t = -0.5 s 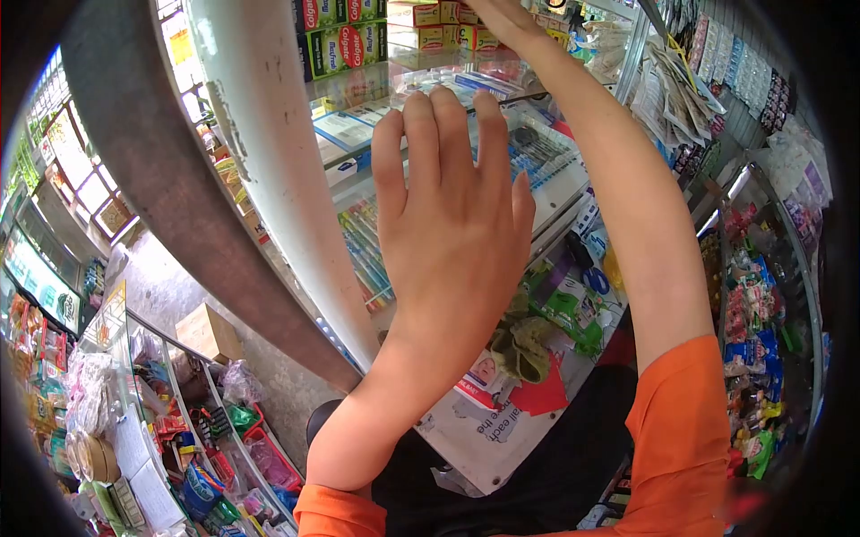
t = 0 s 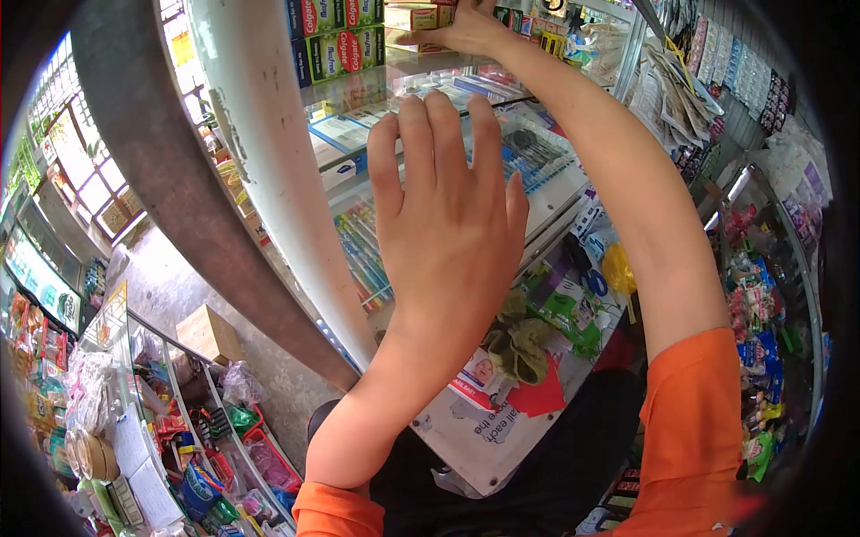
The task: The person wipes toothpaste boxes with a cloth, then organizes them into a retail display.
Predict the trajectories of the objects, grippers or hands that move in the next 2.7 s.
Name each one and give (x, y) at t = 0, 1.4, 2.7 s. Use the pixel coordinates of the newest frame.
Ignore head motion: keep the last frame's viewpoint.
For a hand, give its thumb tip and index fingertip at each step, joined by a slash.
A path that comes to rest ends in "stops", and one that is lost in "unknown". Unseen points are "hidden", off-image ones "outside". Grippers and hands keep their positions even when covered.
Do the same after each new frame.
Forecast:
stack of red and yellow Colgate toothpaste boxes: (419, 24) (491, 30) (492, 38)
right hand: (399, 46)/outside (513, 89)/outside (549, 33)/outside

